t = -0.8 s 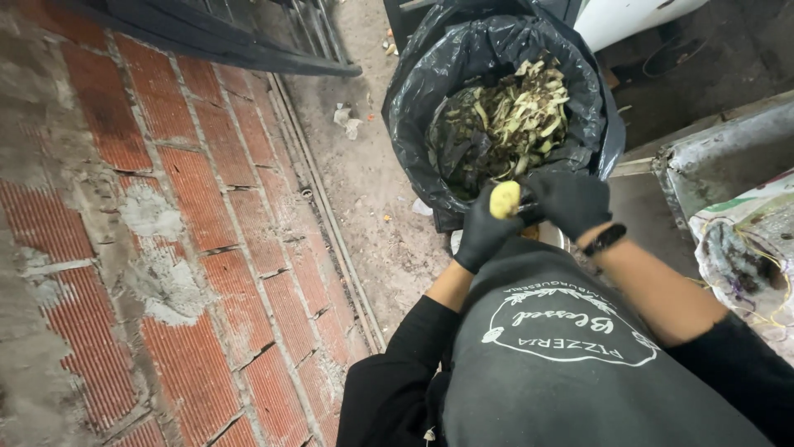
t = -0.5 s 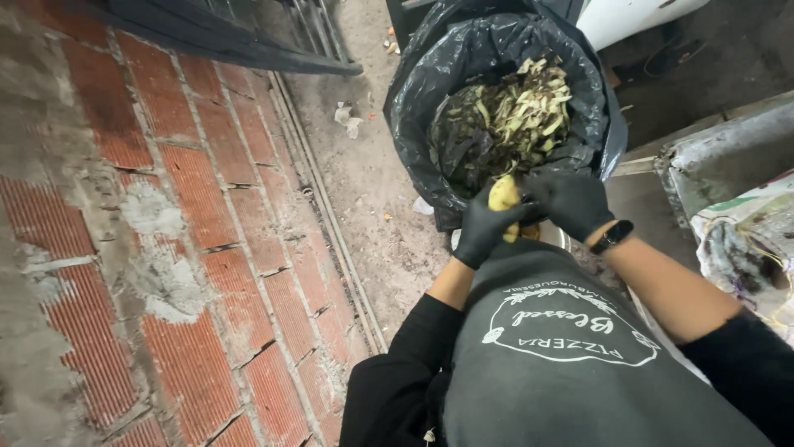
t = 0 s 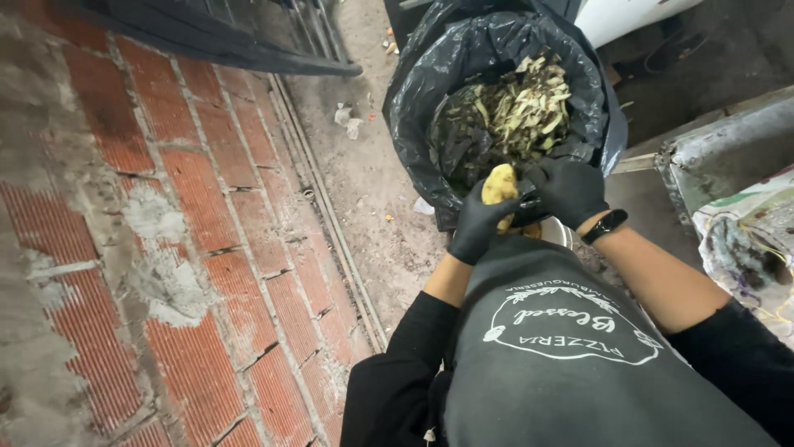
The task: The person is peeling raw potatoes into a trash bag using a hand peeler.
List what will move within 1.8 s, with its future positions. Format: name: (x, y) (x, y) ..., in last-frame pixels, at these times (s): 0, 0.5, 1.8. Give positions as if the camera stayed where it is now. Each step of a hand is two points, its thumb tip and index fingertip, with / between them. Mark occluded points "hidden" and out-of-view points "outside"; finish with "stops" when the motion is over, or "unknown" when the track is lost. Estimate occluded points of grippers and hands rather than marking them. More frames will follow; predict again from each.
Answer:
left hand: (515, 202)/(506, 174) (507, 195)/(511, 179) (484, 184)/(509, 178)

